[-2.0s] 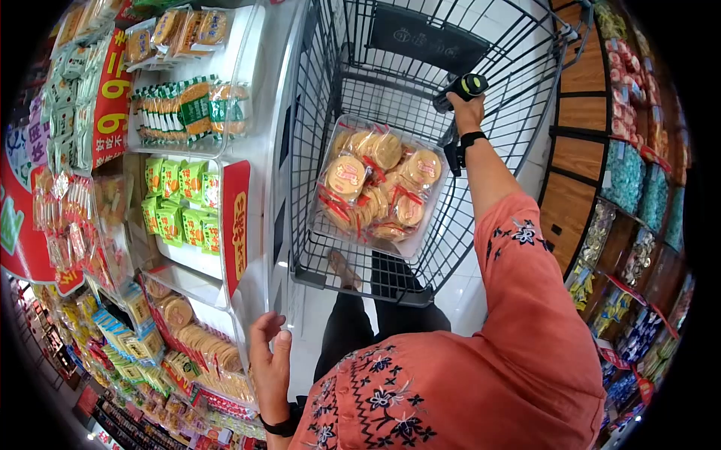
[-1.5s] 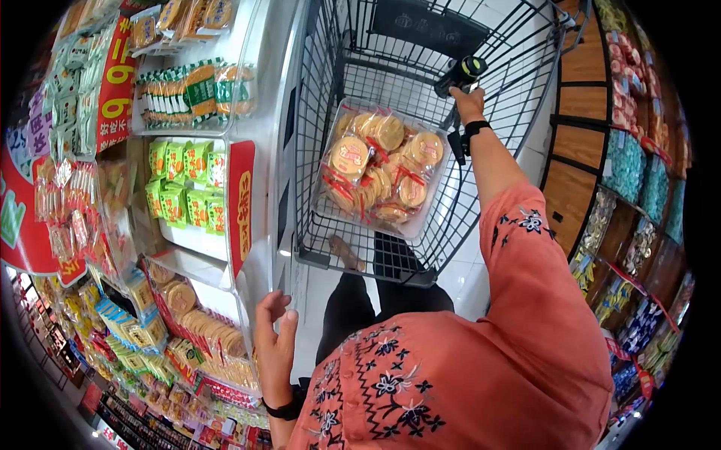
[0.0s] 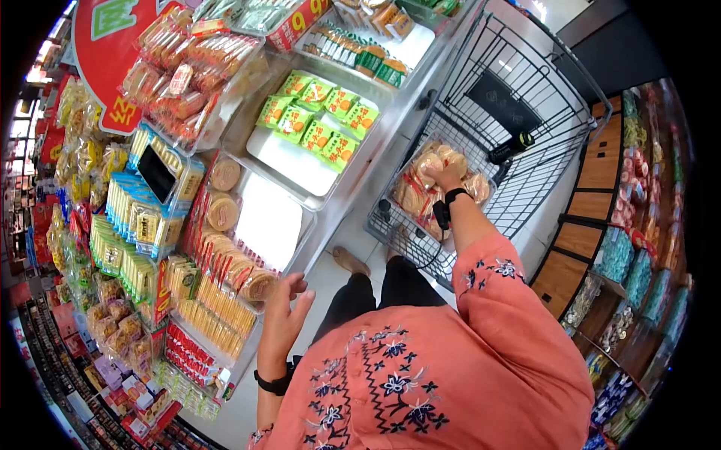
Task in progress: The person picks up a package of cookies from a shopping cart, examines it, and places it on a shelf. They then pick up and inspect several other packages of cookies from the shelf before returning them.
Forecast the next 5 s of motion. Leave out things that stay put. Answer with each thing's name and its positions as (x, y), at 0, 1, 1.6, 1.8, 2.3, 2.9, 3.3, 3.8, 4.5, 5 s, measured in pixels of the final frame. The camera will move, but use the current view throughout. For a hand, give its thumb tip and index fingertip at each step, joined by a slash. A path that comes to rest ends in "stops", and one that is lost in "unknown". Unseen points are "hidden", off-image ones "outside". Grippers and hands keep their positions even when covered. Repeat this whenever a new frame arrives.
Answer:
round cookie pack with red trim: (429, 169) (426, 178) (239, 234) (223, 248) (208, 271) (235, 261) (221, 236) (222, 217) stops
left hand: (310, 294)/(301, 278) (304, 284)/(297, 267) (236, 267)/(251, 249) (218, 269)/(230, 252) (183, 281)/(194, 276) (216, 274)/(216, 264) (211, 247)/(203, 235) (214, 229)/(205, 221) (211, 230)/(200, 220) (212, 238)/(202, 228)
right hand: (424, 169)/(442, 167) (450, 168)/(444, 163) (265, 225)/(264, 203) (244, 251)/(244, 230) (226, 268)/(229, 254) (247, 263)/(252, 251) (246, 240)/(253, 215) (230, 235)/(237, 220) (221, 232)/(220, 228) (232, 233)/(232, 227)

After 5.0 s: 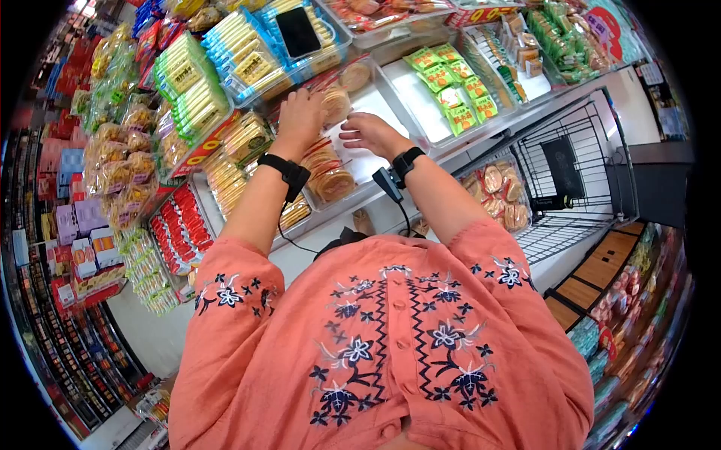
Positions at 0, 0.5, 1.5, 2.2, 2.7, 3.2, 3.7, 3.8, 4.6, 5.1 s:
round cookie pack with red trim: hidden hidden (475, 193) (474, 193) (489, 194) (523, 201) (512, 190) (507, 186) (363, 101) (341, 108)
left hand: (323, 113)/(320, 99) (385, 161)/(382, 147) (433, 192)/(425, 183) (435, 198)/(427, 192) (441, 195)/(436, 189) (513, 184)/(507, 182) (513, 180)/(508, 181) (510, 174)/(505, 175) (354, 97)/(348, 87) (335, 108)/(331, 96)
right hand: (345, 122)/(341, 119) (526, 157)/(519, 153) (497, 192)/(494, 194) (486, 189)/(486, 193) (501, 194)/(499, 198) (547, 204)/(543, 200) (543, 189)/(532, 184) (533, 186)/(522, 178) (414, 122)/(404, 120) (352, 126)/(346, 124)

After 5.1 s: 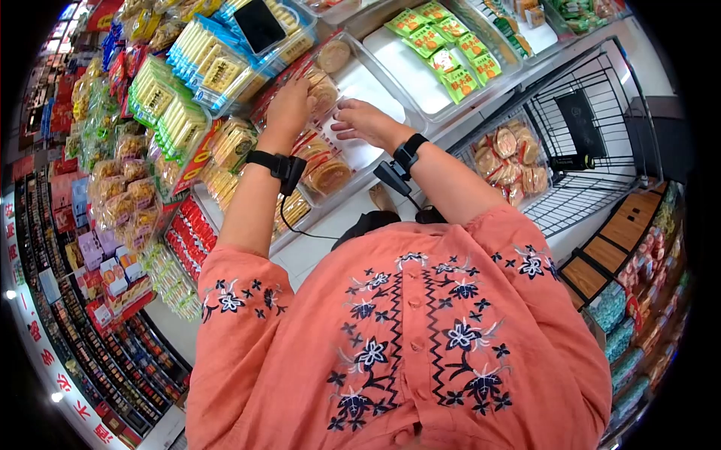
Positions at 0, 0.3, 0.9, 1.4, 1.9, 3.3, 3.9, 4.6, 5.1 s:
round cookie pack with red trim: hidden hidden hidden (490, 162) (490, 162) (520, 166) (538, 166) (501, 146) (454, 120)
left hand: (314, 97)/(307, 85) (309, 96)/(302, 82) (308, 100)/(303, 85) (398, 112)/(393, 108) (491, 170)/(483, 169) (524, 153)/(513, 163) (543, 160)/(543, 159) (496, 139)/(498, 135) (441, 131)/(441, 124)
right hand: (335, 113)/(331, 110) (324, 106)/(320, 104) (331, 112)/(329, 108) (443, 120)/(421, 116) (517, 164)/(516, 165) (536, 185)/(537, 183) (566, 195)/(559, 186) (536, 144)/(527, 138) (493, 121)/(490, 119)

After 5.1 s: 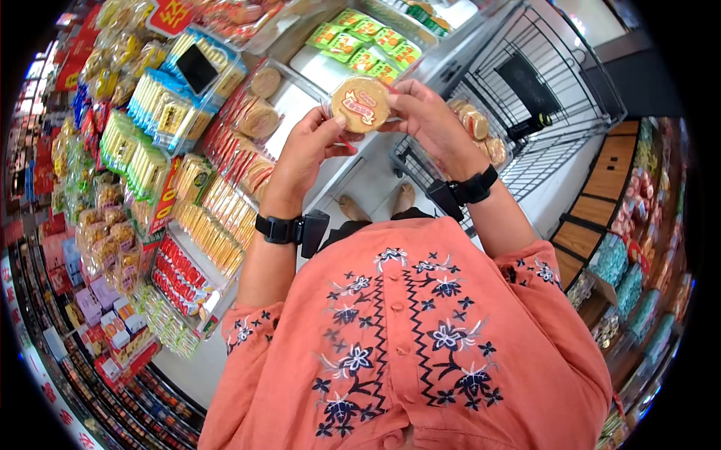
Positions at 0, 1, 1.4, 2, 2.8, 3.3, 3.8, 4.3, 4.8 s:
round cookie pack with red trim: (360, 106) (262, 124) stops
left hand: (341, 117)/(348, 113) (262, 124)/(251, 120) (253, 130)/(244, 119) (244, 132)/(239, 125) (226, 121)/(221, 121) (329, 146)/(329, 132) (383, 140)/(380, 134) (394, 139)/(388, 138) (394, 141)/(387, 141)
right hand: (392, 93)/(393, 94) (277, 134)/(282, 131) (270, 132)/(274, 128) (270, 124)/(276, 114) (271, 125)/(273, 121) (386, 106)/(380, 110) (476, 144)/(473, 145) (462, 131)/(461, 130) (461, 128)/(460, 129)

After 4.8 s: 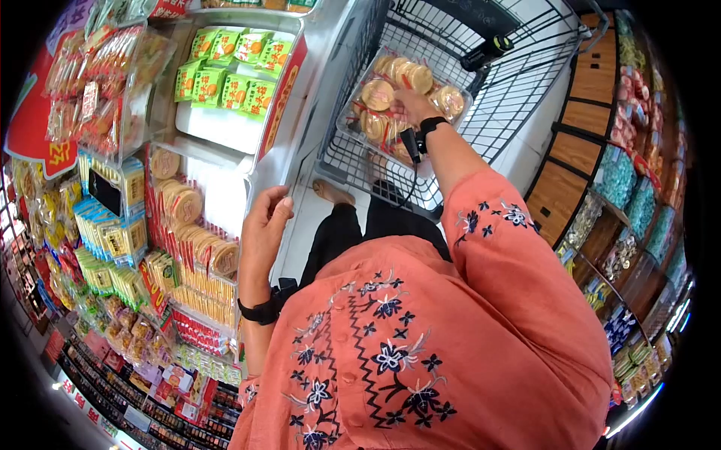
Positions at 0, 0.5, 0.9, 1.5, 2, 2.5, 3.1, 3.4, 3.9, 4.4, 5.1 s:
round cookie pack with red trim: (377, 94) (378, 96) (409, 89) (275, 193) (197, 246) (182, 257) (178, 255) (174, 251) (168, 256) (175, 248) (161, 238)
left hand: (288, 200)/(287, 193) (292, 198)/(292, 190) (293, 192)/(295, 180) (244, 229)/(258, 202) (185, 279)/(191, 258) (176, 288)/(181, 272) (167, 287)/(169, 265) (166, 288)/(161, 265) (174, 287)/(154, 279) (158, 270)/(161, 259) (141, 264)/(146, 244)
right hand: (394, 94)/(394, 95) (393, 91)/(397, 92) (437, 89)/(431, 82) (306, 182)/(304, 166) (186, 240)/(185, 229) (168, 255)/(164, 238) (167, 255)/(166, 240) (166, 249)/(166, 232) (160, 250)/(159, 236) (174, 243)/(180, 238) (178, 247)/(176, 242)

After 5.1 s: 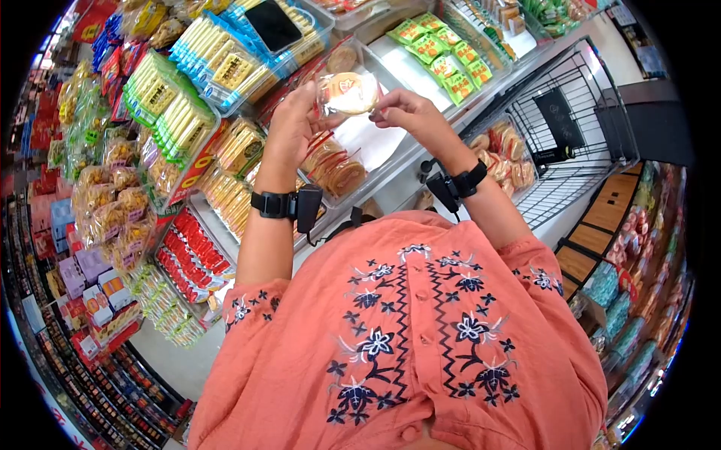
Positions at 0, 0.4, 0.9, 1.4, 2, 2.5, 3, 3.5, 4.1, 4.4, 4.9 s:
round cookie pack with red trim: (348, 93) (340, 101) (342, 110) stops
round cookie pack with red trim: hidden hidden hidden hidden (489, 159) (489, 159) (485, 160) (517, 159) (541, 154) (505, 123) (446, 103)
left hand: (319, 87)/(326, 84) (335, 95)/(330, 78) (338, 106)/(335, 88) (331, 109)/(329, 93) (379, 106)/(370, 102) (445, 130)/(439, 125) (467, 138)/(459, 135) (483, 137)/(477, 135) (524, 133)/(517, 130) (483, 115)/(477, 110) (420, 110)/(420, 107)
right hand: (386, 109)/(376, 106) (385, 121)/(375, 116) (354, 125)/(347, 119) (351, 126)/(342, 121) (449, 102)/(436, 107) (516, 153)/(513, 153) (485, 166)/(485, 169) (523, 153)/(517, 153) (553, 133)/(547, 134) (536, 111)/(512, 111) (464, 104)/(448, 100)

